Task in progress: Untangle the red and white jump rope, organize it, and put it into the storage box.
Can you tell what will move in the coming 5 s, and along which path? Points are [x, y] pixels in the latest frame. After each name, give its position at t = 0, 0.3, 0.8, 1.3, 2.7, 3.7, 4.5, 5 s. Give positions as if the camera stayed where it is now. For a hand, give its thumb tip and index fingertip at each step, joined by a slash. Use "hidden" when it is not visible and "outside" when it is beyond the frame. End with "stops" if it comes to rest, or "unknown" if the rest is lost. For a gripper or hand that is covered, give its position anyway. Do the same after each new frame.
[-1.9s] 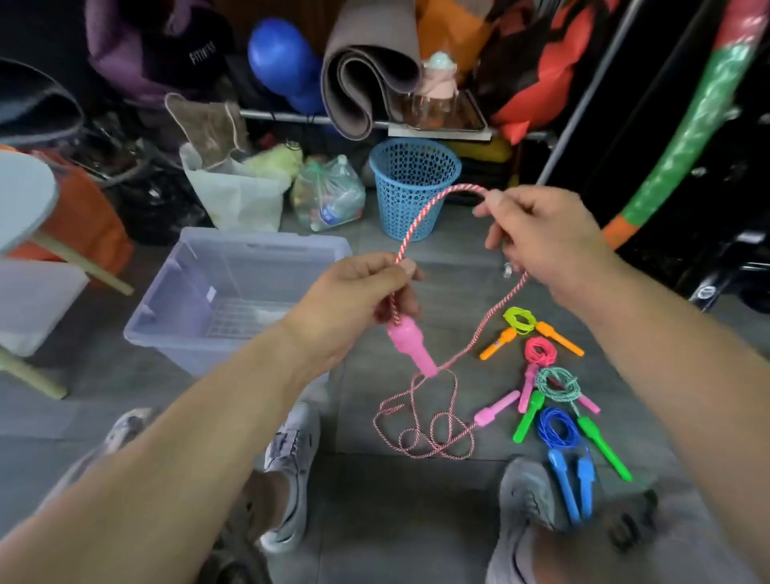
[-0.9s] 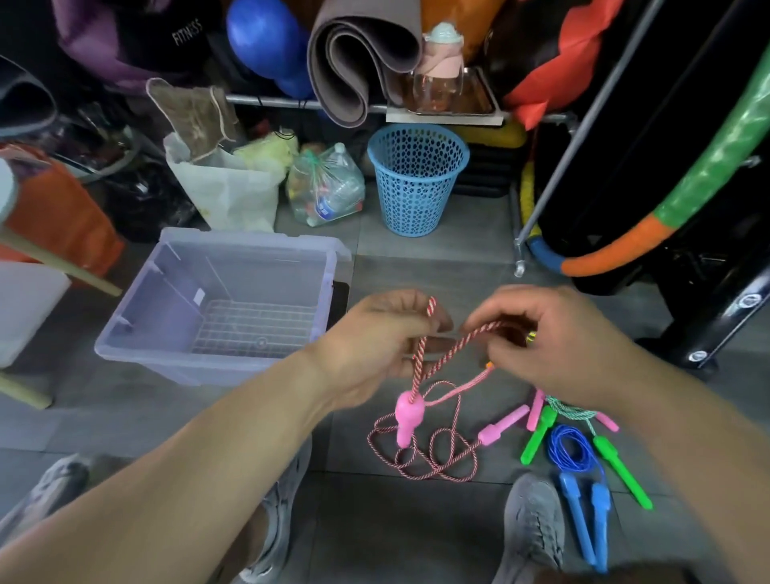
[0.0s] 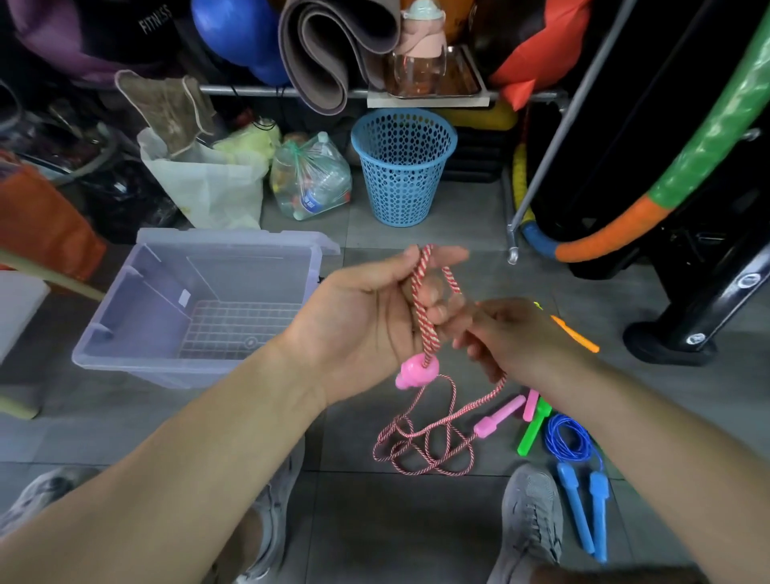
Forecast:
red and white jump rope with pink handles: [427, 343] [391, 310] [429, 365] [393, 285] [429, 339] [415, 335] [393, 277] [447, 382]
left hand: [424, 262]/[471, 266] [382, 244]/[408, 222] [445, 333]/[468, 332] [381, 235]/[408, 221] [442, 316]/[452, 324] [433, 299]/[444, 319] [370, 220]/[397, 228] [464, 335]/[492, 363]
right hand: [454, 297]/[459, 347] [441, 368]/[463, 381] [462, 298]/[471, 311] [433, 345]/[449, 369] [475, 274]/[476, 293] [447, 339]/[451, 355] [430, 370]/[451, 393] [480, 276]/[490, 301]

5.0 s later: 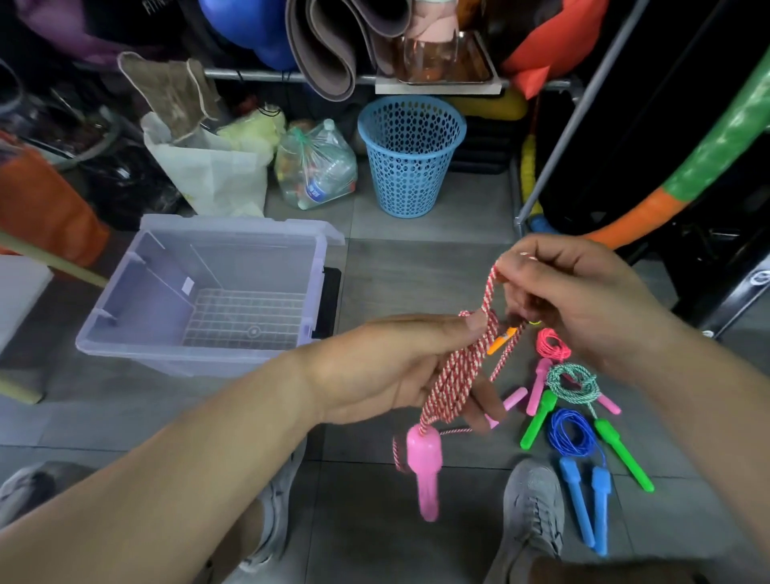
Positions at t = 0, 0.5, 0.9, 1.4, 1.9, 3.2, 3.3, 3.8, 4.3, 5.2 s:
red and white jump rope with pink handles: [457, 373] [406, 264] [445, 351] [435, 293] [417, 287] [412, 270] [424, 287] [454, 338] [461, 363] [443, 343]
left hand: [477, 326]/[503, 355] [392, 212]/[425, 214] [469, 310]/[486, 331] [418, 233]/[464, 264] [425, 225]/[457, 277] [392, 218]/[438, 240] [425, 244]/[465, 275] [471, 362]/[477, 364] [463, 316]/[467, 331] [422, 331]/[432, 343]
right hand: [493, 265]/[503, 291] [447, 334]/[449, 361] [474, 300]/[485, 318] [473, 285]/[473, 320] [453, 358]/[469, 381] [445, 349]/[469, 370] [455, 345]/[469, 363] [470, 293]/[492, 311] [464, 274]/[476, 295] [483, 317]/[476, 319]

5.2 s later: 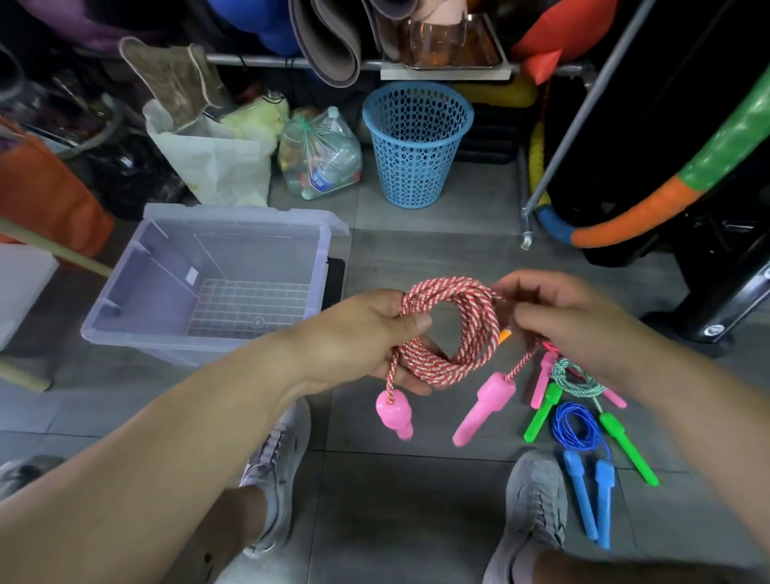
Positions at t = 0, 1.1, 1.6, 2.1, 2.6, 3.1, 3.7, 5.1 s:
red and white jump rope with pink handles: [449, 335] [465, 361] [455, 325] [411, 277] [423, 289] [447, 311] [463, 319] [400, 269]
left hand: [428, 322]/[438, 335] [441, 345]/[452, 354] [439, 305]/[430, 319] [390, 261]/[379, 282] [405, 277]/[414, 293] [428, 297]/[446, 306] [444, 310]/[466, 302] [381, 243]/[389, 250]
right hand: [490, 308]/[483, 311] [538, 246]/[522, 266] [451, 324]/[427, 321] [476, 384]/[441, 318] [545, 235]/[540, 238] [539, 241]/[525, 250] [536, 246]/[529, 266] [483, 346]/[507, 353]

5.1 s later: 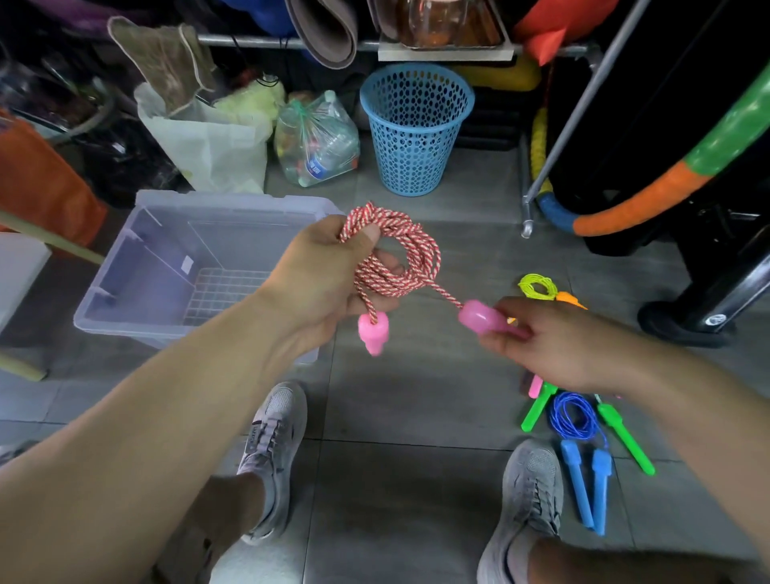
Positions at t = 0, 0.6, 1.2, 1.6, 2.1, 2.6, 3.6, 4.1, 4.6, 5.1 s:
red and white jump rope with pink handles: [393, 255] [456, 296] [487, 288] [481, 297] [473, 306] [445, 290] [454, 245] [289, 215] [235, 235] [272, 291]
left hand: [374, 228]/[382, 236] [447, 298]/[446, 285] [393, 307]/[388, 290] [385, 245]/[387, 245] [454, 293]/[434, 271] [456, 299]/[416, 263] [434, 259]/[444, 272] [258, 215]/[272, 237] [214, 228]/[225, 250] [254, 281]/[254, 287]
right hand: [479, 335]/[504, 342] [473, 257]/[457, 274] [502, 256]/[506, 284] [488, 264]/[490, 286] [468, 283]/[478, 295] [452, 264]/[445, 275] [468, 201]/[456, 212] [298, 227]/[294, 233] [234, 242]/[237, 240] [271, 298]/[288, 285]

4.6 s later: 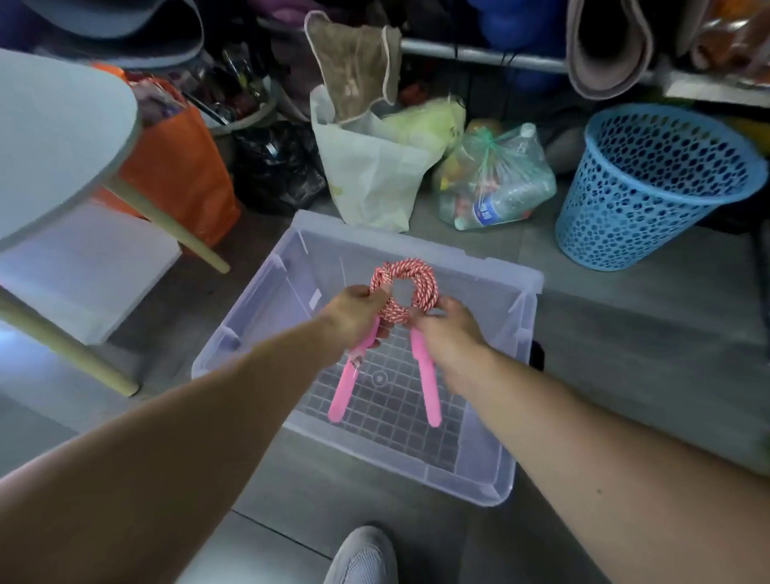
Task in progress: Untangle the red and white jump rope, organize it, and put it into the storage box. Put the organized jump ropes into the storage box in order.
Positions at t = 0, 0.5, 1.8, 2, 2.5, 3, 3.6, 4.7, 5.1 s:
red and white jump rope with pink handles: [403, 293] [404, 354] [415, 355] stops
blue jump rope: outside outside outside outside outside outside [410, 256] [352, 334] [403, 368]
left hand: [389, 283]/[390, 312] [395, 346]/[390, 351] outside outside outside outside [392, 254]/[389, 264] [343, 342]/[333, 325] [412, 342]/[408, 325]
right hand: [410, 309]/[412, 305] [411, 374]/[432, 358] outside outside outside outside [434, 265]/[438, 265] [367, 355]/[379, 341] [442, 393]/[440, 368]

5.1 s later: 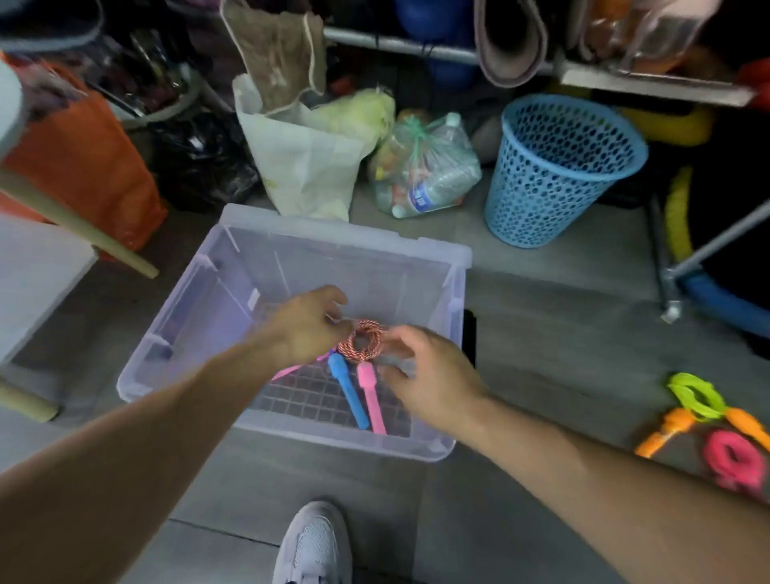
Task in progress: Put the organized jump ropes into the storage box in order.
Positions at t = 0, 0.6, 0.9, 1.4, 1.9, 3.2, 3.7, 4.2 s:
green and white jump rope with green handles: outside outside outside outside [769, 378] [331, 349] [421, 386] [421, 386]
left hand: [351, 325]/[347, 309] [733, 498]/[711, 487] [756, 547]/[731, 532] outside outside [318, 358]/[305, 329] [488, 348]/[473, 325] [718, 479]/[689, 471]
right hand: [381, 367]/[378, 345] outside outside outside outside [349, 383]/[348, 335] [635, 451]/[626, 447] outside

